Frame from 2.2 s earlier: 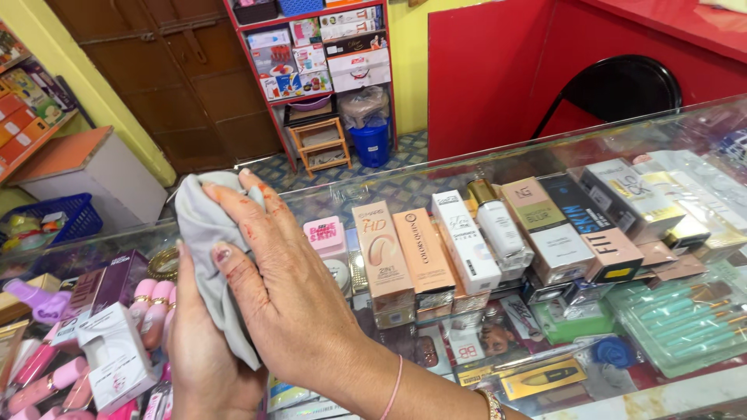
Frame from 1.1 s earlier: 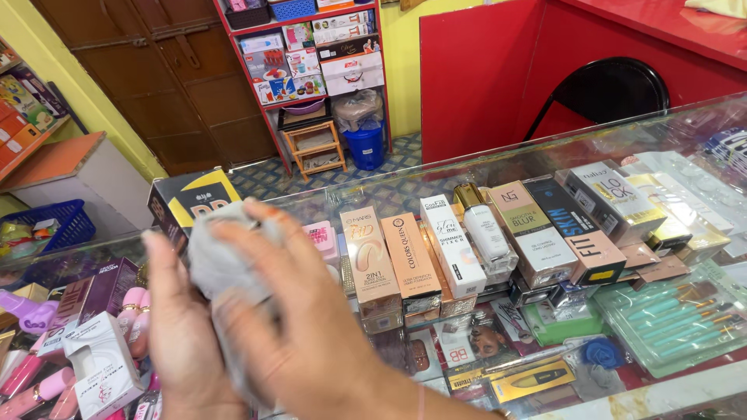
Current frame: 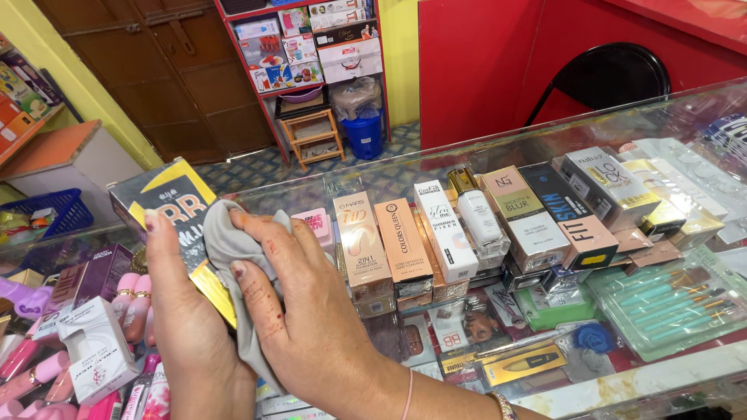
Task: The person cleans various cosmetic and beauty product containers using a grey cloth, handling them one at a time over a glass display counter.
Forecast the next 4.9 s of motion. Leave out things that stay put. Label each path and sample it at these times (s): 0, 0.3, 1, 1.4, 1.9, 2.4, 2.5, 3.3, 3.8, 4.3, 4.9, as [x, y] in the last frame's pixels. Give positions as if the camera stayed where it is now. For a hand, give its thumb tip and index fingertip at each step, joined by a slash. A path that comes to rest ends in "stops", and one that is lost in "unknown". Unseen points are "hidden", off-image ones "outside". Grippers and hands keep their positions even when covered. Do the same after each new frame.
grey cloth: [239, 251] [255, 279] [245, 274] [282, 217] [270, 271] [237, 272] [240, 275] [230, 241] [312, 220] [271, 292] [289, 267]
black and yellow BB cream box: [181, 233] [160, 241] [203, 242] [257, 271] [204, 244] [192, 247] [193, 251] [238, 272] [276, 278] [259, 314] [277, 306]
left hand: [144, 224]/[198, 201] [101, 233]/[159, 212] [183, 217]/[240, 198] [215, 237]/[272, 217] [149, 258]/[199, 212] [178, 243]/[202, 219] [179, 247]/[205, 223] [180, 234]/[247, 214] [289, 294]/[278, 233] [294, 320]/[289, 275] [306, 333]/[296, 261]
right hand: [242, 268]/[237, 220] [267, 290]/[255, 257] [250, 248]/[259, 181] [291, 195]/[292, 152] [275, 235]/[266, 214] [253, 319]/[218, 301] [254, 324]/[230, 307] [246, 289]/[209, 257] [318, 205]/[301, 168] [275, 293]/[250, 275] [299, 280]/[270, 263]

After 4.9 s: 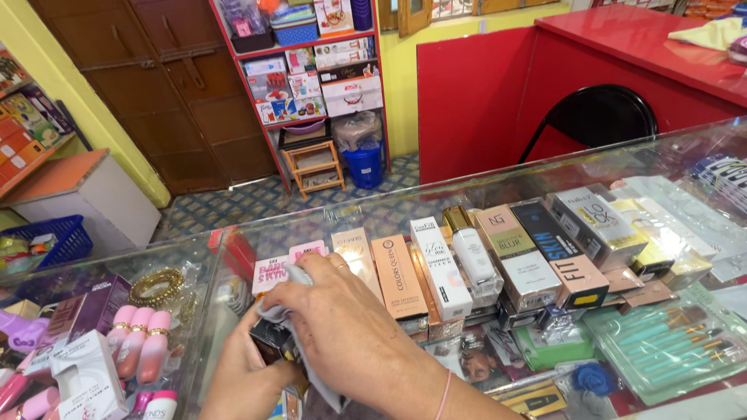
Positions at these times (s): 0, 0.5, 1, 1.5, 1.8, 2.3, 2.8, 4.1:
grey cloth: [289, 306] [341, 275] [347, 282] [354, 290] [355, 290] [354, 295] [293, 289] [71, 370]
black and yellow BB cream box: [275, 344] [288, 317] [305, 308] [321, 308] [323, 308] [322, 310] [308, 315] [308, 315]
left hand: [303, 369]/[295, 295] [294, 321]/[277, 296] [298, 301]/[283, 287] [304, 303]/[291, 288] [307, 306]/[304, 288] [310, 314]/[302, 285] [269, 317]/[256, 281] [71, 392]/[37, 350]
right hand: [299, 319]/[271, 302] [339, 266]/[315, 247] [354, 275]/[334, 257] [356, 287]/[339, 270] [360, 287]/[341, 269] [358, 288]/[340, 268] [293, 289]/[272, 273] [73, 363]/[53, 346]

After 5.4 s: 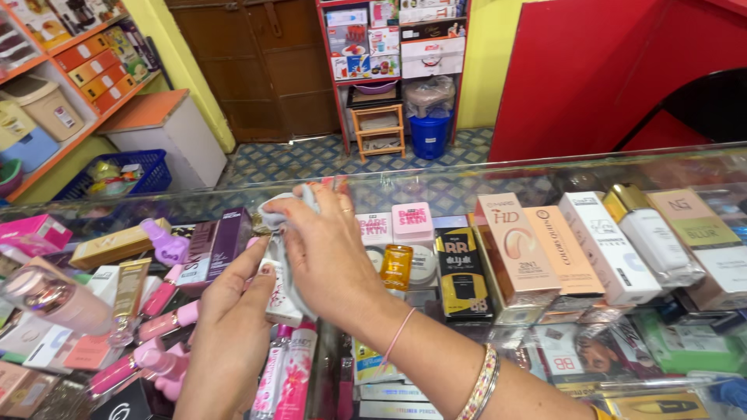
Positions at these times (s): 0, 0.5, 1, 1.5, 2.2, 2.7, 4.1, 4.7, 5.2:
grey cloth: [282, 228] [301, 286] [365, 264] [419, 253] [395, 290] [467, 206] [428, 247] [455, 280] [513, 254]
white primer box: [278, 286] [264, 225] [358, 205] [361, 253] [323, 251] [373, 278] [398, 233] [403, 232] [443, 248]
left hand: [269, 276]/[263, 247] [245, 267]/[240, 233] [311, 260]/[347, 234] [325, 258]/[353, 236] [292, 249]/[328, 232] [341, 258]/[384, 243] [369, 242]/[398, 232] [389, 231]/[410, 230] [461, 254]/[426, 226]
right hand: [292, 234]/[270, 205] [307, 301]/[270, 268] [384, 292]/[365, 236] [429, 271]/[408, 224] [407, 335]/[394, 328] [467, 242]/[452, 197] [451, 298]/[422, 253] [478, 301]/[453, 291] [531, 269]/[509, 241]

